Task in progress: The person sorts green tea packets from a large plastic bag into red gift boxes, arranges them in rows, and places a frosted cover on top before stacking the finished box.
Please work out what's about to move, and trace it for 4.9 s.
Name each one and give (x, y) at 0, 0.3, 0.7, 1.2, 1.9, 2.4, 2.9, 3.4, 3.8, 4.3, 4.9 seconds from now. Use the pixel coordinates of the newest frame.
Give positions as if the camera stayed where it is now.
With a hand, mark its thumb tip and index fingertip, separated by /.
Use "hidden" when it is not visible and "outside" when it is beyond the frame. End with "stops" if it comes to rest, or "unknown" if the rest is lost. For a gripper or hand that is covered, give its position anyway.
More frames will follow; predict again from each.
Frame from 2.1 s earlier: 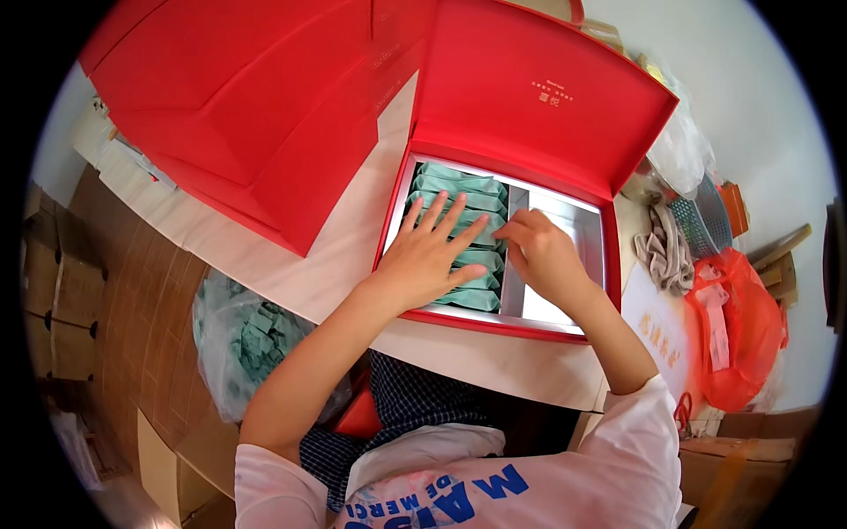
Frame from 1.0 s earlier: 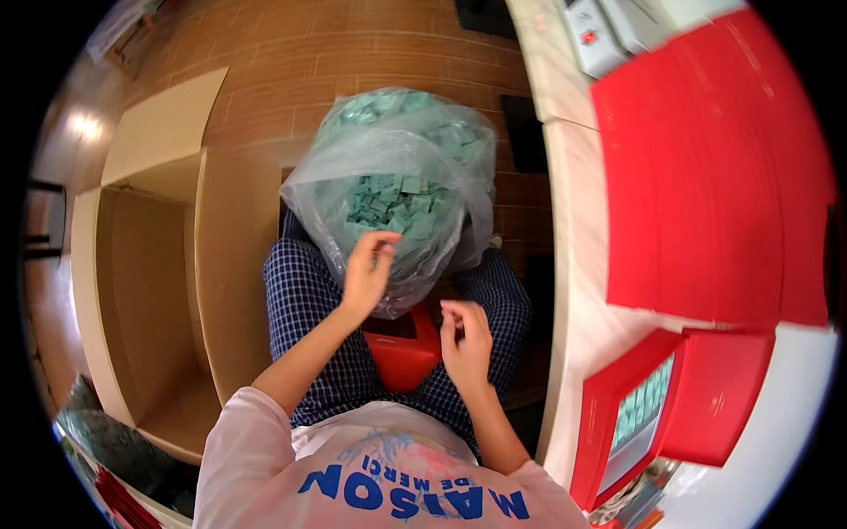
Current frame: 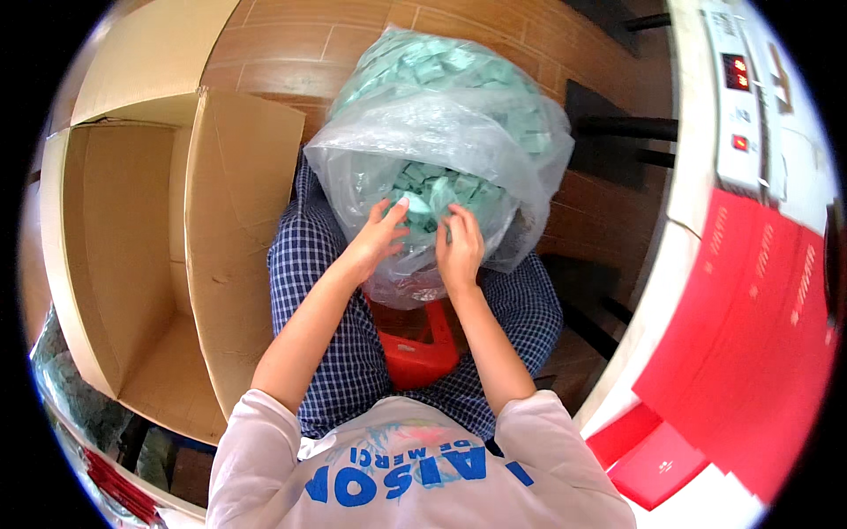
small bunch of green tea packets: (423, 212) (454, 259) (496, 362) (505, 391) (485, 426) (512, 403) (607, 486) (591, 467) hidden hidden hidden
left hand: (402, 200)/(393, 205) (458, 258)/(450, 234) (486, 371)/(498, 337) (485, 365)/(494, 336) (509, 385)/(500, 405) (518, 412)/(519, 374) (529, 426)/(547, 406) (502, 413)/(515, 402) (498, 396)/(508, 386) (417, 251)/(415, 228) (393, 193)/(369, 175)
right hand: (444, 226)/(448, 224) (449, 308)/(450, 301) (489, 371)/(536, 331) (490, 421)/(521, 432) (531, 412)/(535, 399) (508, 422)/(516, 409) (603, 484)/(611, 481) (597, 465)/(600, 462) (614, 484)/(620, 478) (432, 232)/(428, 232) (415, 279)/(421, 255)

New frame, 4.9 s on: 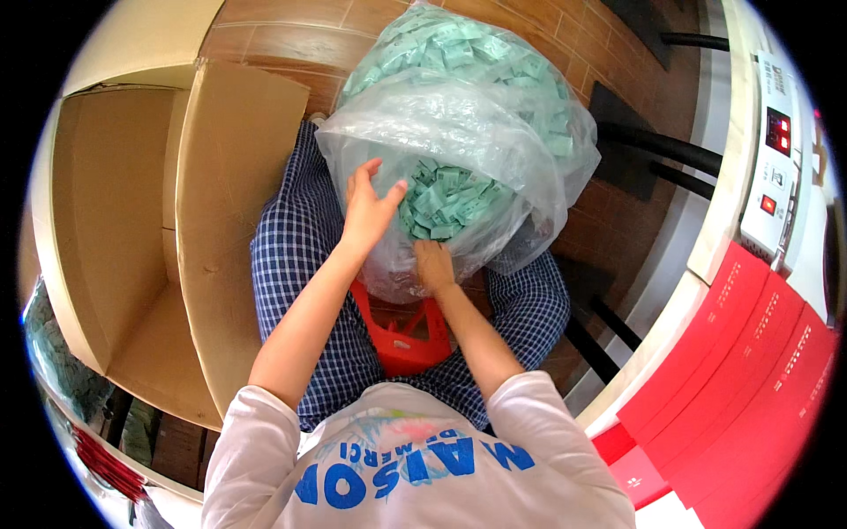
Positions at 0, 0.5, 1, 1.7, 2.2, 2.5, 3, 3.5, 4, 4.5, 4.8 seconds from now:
large clear plastic bag of green tea packets: (457, 152) (525, 114) (466, 151) (446, 138) (444, 140) (451, 146) stops
bunch of green tea packets: hidden hidden hidden hidden (450, 164) (478, 194) (463, 270) (420, 366) (395, 381) (379, 385) (394, 378)
left hand: (400, 185)/(375, 161) (333, 174)/(326, 155) (397, 165)/(401, 151) (422, 99)/(422, 79) (433, 109)/(445, 112) (431, 118)/(434, 120) (439, 229)/(447, 213) (420, 346)/(431, 308) (378, 357)/(363, 311) (407, 385)/(374, 322) (373, 346)/(374, 309)
right hand: (411, 268)/(419, 244) (548, 167)/(543, 168) (396, 234)/(395, 228) (460, 154)/(482, 162) (433, 160)/(462, 155) (475, 194)/(480, 187) (490, 273)/(465, 250) (437, 361)/(413, 337) (410, 404)/(403, 371) (370, 417)/(396, 379) (432, 396)/(412, 371)

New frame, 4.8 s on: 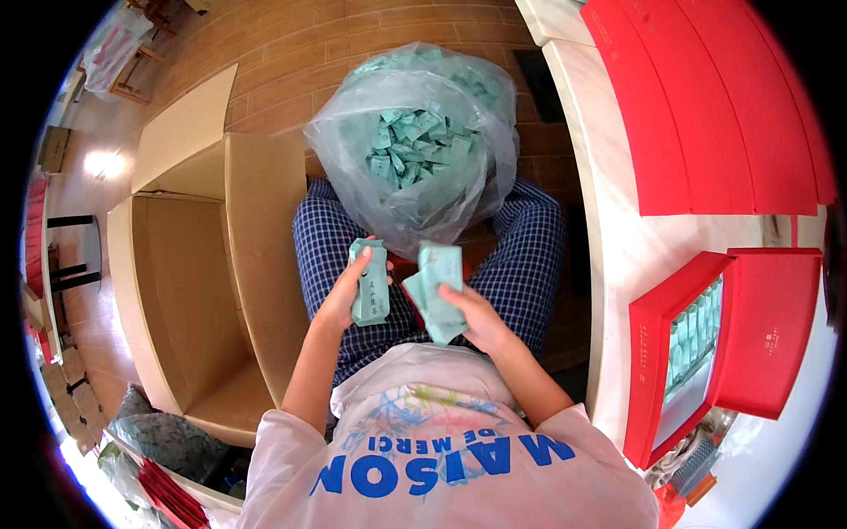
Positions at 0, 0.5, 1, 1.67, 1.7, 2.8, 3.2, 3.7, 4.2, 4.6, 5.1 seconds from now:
bunch of green tea packets: (406, 290) (416, 280) (406, 280) (408, 285) (411, 287) (429, 250) (446, 243) (473, 241) (683, 391) (702, 386) (695, 388)
left hand: (367, 248)/(377, 243) (397, 263)/(389, 247) (385, 249)/(392, 246) (431, 281)/(398, 236) (433, 285)/(402, 237) (380, 228)/(430, 223) (380, 213)/(446, 219) (425, 200)/(475, 207) (627, 384)/(643, 339) (604, 347)/(618, 328) (585, 330)/(591, 318)
right hand: (440, 288)/(424, 283) (440, 280)/(447, 276) (443, 280)/(444, 276) (431, 267)/(426, 249) (430, 268)/(427, 248) (435, 295)/(465, 255) (453, 317)/(476, 279) (499, 341)/(540, 304) (646, 403)/(680, 398) (691, 399)/(707, 398) (673, 412)/(707, 404)

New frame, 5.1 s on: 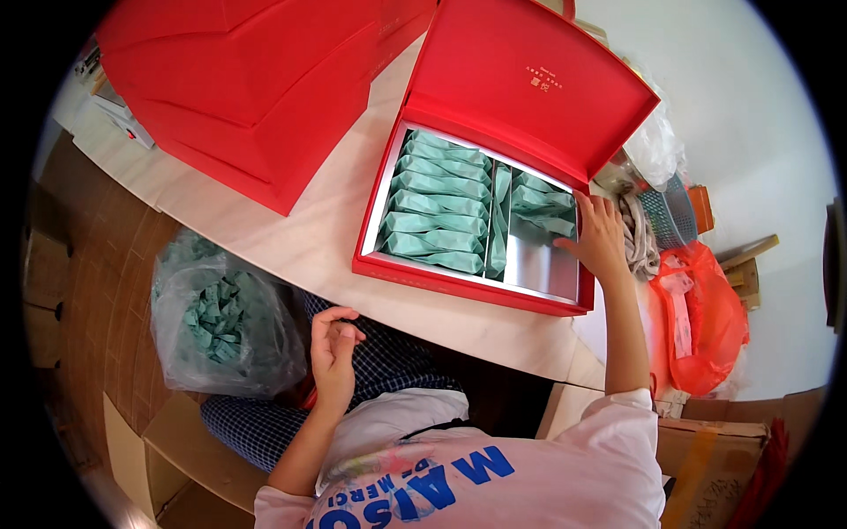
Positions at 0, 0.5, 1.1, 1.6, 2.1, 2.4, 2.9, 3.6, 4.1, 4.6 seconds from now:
bunch of green tea packets: hidden hidden hidden hidden hidden hidden hidden (224, 367) (227, 388) (235, 408)
left hand: (352, 326)/(350, 312) (316, 336)/(320, 327) (318, 337)/(324, 330) (286, 340)/(292, 333) (204, 376)/(205, 369) (181, 353)/(182, 346) (184, 348)/(187, 340) (211, 382)/(209, 374) (225, 389)/(204, 392) (218, 407)/(217, 389)
right hand: (563, 238)/(580, 193) (550, 256)/(552, 220) (563, 228)/(580, 212) (400, 291)/(407, 292) (233, 320)/(238, 319) (209, 301)/(223, 303) (205, 298)/(208, 290) (220, 349)/(222, 338) (238, 394)/(221, 363) (239, 408)/(217, 377)

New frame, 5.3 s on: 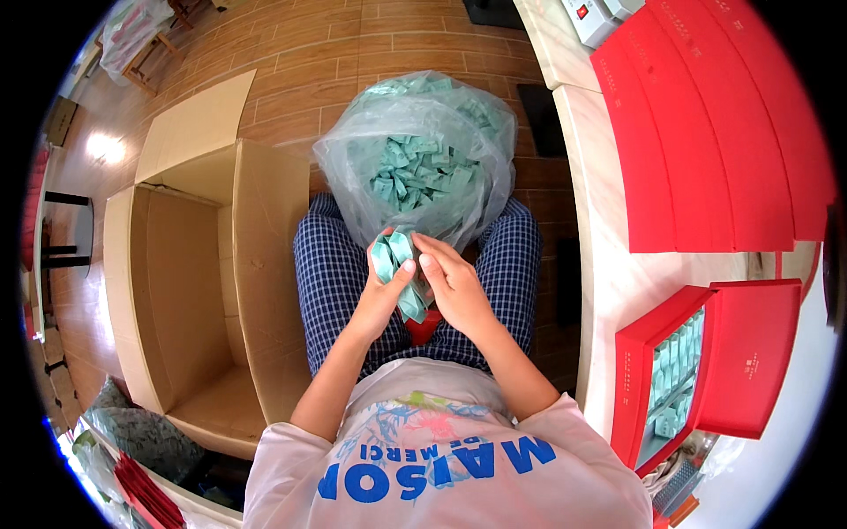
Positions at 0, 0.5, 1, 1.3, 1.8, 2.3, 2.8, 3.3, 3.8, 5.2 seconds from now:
bunch of green tea packets: (400, 272) (399, 263) (412, 263) (421, 279) (422, 280) (417, 293) (417, 298) (388, 295) (370, 239) (400, 242)
left hand: (410, 259)/(392, 233) (413, 254)/(396, 240) (428, 266)/(404, 234) (439, 283)/(408, 227) (443, 280)/(416, 231) (428, 284)/(420, 239) (418, 297)/(437, 280) (375, 281)/(417, 276) (359, 220)/(385, 231) (404, 229)/(401, 206)
right hand: (423, 261)/(419, 239) (409, 321)/(404, 311) (407, 318)/(418, 302) (415, 280)/(420, 243) (444, 258)/(442, 228) (443, 257)/(432, 252) (426, 270)/(423, 246) (415, 264)/(402, 241) (431, 208)/(430, 207) (419, 212)/(427, 200)

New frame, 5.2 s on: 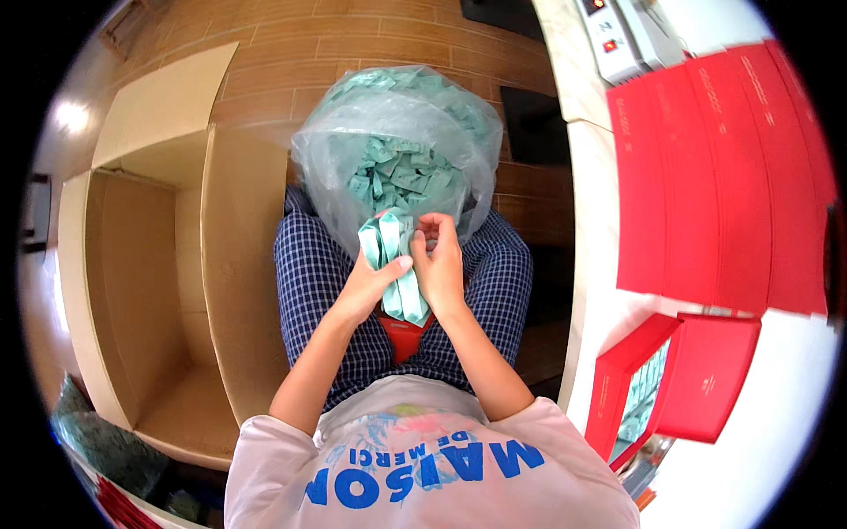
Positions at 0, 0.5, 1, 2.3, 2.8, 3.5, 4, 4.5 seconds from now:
bunch of green tea packets: (394, 264) (477, 283) (456, 285) (510, 362) (502, 338) (630, 450) (620, 424) hidden
left hand: (405, 255)/(394, 223) (457, 263)/(473, 251) (415, 255)/(469, 254) (510, 367)/(529, 342) (460, 324)/(507, 298) (588, 411)/(600, 382) (563, 389)/(572, 371) (541, 347)/(546, 339)
right hand: (416, 233)/(425, 221) (476, 312)/(500, 286) (473, 367)/(530, 333) (532, 367)/(526, 374) (527, 373)/(535, 360) (621, 462)/(637, 460) (603, 429)/(644, 421) (632, 426)/(665, 415)

